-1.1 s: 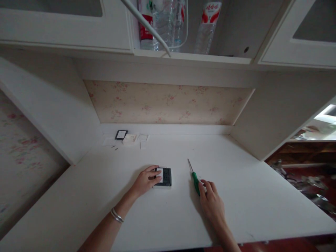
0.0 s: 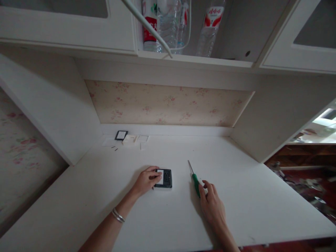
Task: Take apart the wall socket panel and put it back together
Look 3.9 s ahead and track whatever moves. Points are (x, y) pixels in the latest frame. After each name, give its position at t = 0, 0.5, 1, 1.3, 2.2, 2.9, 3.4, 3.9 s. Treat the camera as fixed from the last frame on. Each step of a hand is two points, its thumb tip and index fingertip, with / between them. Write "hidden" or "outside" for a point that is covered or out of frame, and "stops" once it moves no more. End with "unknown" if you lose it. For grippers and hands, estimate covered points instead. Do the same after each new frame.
white switch rocker: (144, 146) (144, 146) (144, 146) (144, 146) (148, 152) (171, 175) (167, 176) (165, 177)
left hand: (161, 176)/(163, 174) (160, 177)/(163, 171) (160, 178)/(161, 166) (154, 168)/(155, 163) (147, 155)/(147, 152) (157, 173)/(157, 168) (159, 179)/(160, 168) (162, 181)/(160, 168)
right hand: (202, 187)/(202, 182) (202, 187)/(201, 182) (201, 187)/(200, 183) (201, 187)/(200, 183) (194, 186)/(194, 182) (173, 175)/(172, 166) (168, 172)/(168, 168) (166, 174)/(164, 172)

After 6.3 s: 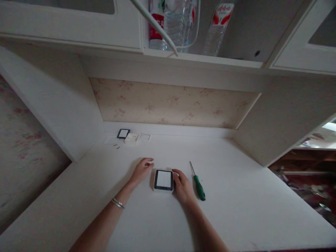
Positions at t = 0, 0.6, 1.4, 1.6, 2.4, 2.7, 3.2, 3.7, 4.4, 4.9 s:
white square cover frame: (145, 138) (146, 137) (165, 180) (166, 181) (161, 180) stops
left hand: (152, 164)/(153, 160) (146, 144)/(147, 142) (165, 190)/(168, 188) (163, 187)/(167, 182) (155, 170)/(157, 167) (155, 170)/(157, 169) (154, 170)/(157, 168) (154, 171)/(157, 168) (154, 188)/(155, 169) (154, 183)/(156, 169)
right hand: (175, 174)/(172, 171) (177, 171)/(172, 173) (175, 185)/(174, 178) (173, 189)/(172, 179) (168, 191)/(170, 178) (167, 193)/(168, 180) (169, 191)/(167, 182) (170, 189)/(168, 182) stops

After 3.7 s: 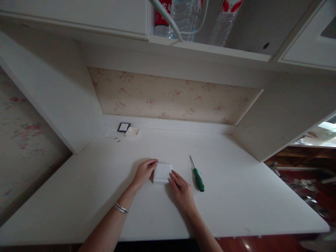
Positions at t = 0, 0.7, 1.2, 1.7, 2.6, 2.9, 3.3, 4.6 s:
switch panel with dark frame on white box: (162, 174) (162, 174) (162, 174) (162, 174) (162, 174) (162, 174) (163, 174) (191, 156)
white switch rocker: (166, 172) (166, 172) (166, 172) (166, 172) (166, 172) (166, 172) (166, 172) (193, 154)
white square cover frame: (163, 172) (163, 171) (163, 171) (163, 171) (163, 171) (163, 171) (163, 172) (191, 154)
left hand: (157, 163)/(159, 160) (156, 179)/(157, 161) (157, 174)/(158, 162) (158, 186)/(159, 162) (159, 183)/(160, 162) (159, 182)/(161, 163) (157, 180)/(158, 162) (154, 168)/(156, 163)
right hand: (172, 181)/(170, 173) (171, 180)/(170, 173) (173, 179)/(171, 173) (173, 180)/(172, 172) (172, 180)/(171, 171) (172, 180)/(171, 171) (173, 178)/(170, 171) (187, 161)/(199, 150)

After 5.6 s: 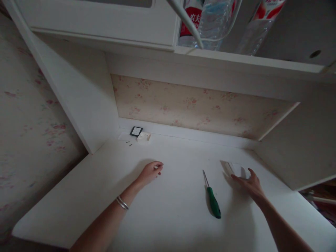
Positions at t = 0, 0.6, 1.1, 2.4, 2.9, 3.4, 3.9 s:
white open mounting box: (144, 138) (144, 137) (158, 145) (168, 182) (167, 182) (167, 187) (167, 184)
left hand: (161, 166)/(163, 165) (149, 143)/(147, 142) (157, 154)/(157, 153) (156, 180)/(155, 179) (160, 191)/(160, 180) (157, 184)/(159, 178) (160, 189)/(161, 177)

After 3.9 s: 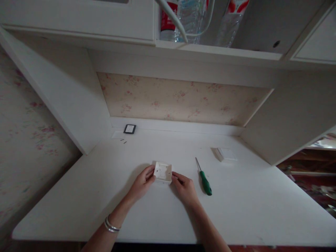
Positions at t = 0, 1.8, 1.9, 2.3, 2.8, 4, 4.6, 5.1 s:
white open mounting box: (163, 172) (163, 171) (163, 171) (163, 171) (163, 178) (164, 181) stops
socket panel with dark frame: (130, 129) (134, 129) (136, 129) (155, 148) (166, 166) (165, 168) stops
left hand: (156, 176)/(156, 166) (135, 130)/(132, 131) (135, 129)/(133, 131) (149, 153)/(150, 153) (159, 170)/(160, 165) (161, 178)/(160, 165) (159, 179)/(160, 168) (159, 178)/(159, 168)
right hand: (174, 177)/(171, 173) (177, 170)/(175, 172) (177, 170)/(175, 172) (177, 172)/(175, 169) (170, 181)/(174, 166) (172, 181)/(172, 170) stops

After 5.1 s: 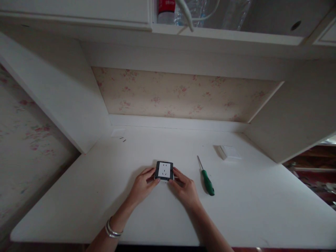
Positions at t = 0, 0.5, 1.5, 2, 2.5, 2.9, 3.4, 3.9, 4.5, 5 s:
small dark screw: (124, 140) (124, 140) (124, 140) (124, 140) (126, 140) (150, 157) (158, 165) hidden hidden hidden
left hand: (158, 179)/(159, 168) (160, 179)/(160, 170) (159, 181)/(161, 170) (128, 145)/(127, 143) (125, 141)/(125, 142) (148, 155)/(150, 154) (156, 167)/(156, 158) (158, 168)/(158, 160) stops
right hand: (172, 181)/(172, 170) (172, 182)/(172, 169) (171, 182)/(172, 170) (177, 174)/(178, 166) (179, 172)/(179, 166) (180, 172)/(179, 166) (180, 172)/(180, 166) (180, 172)/(179, 167) (177, 175)/(175, 169) (176, 175)/(172, 170)

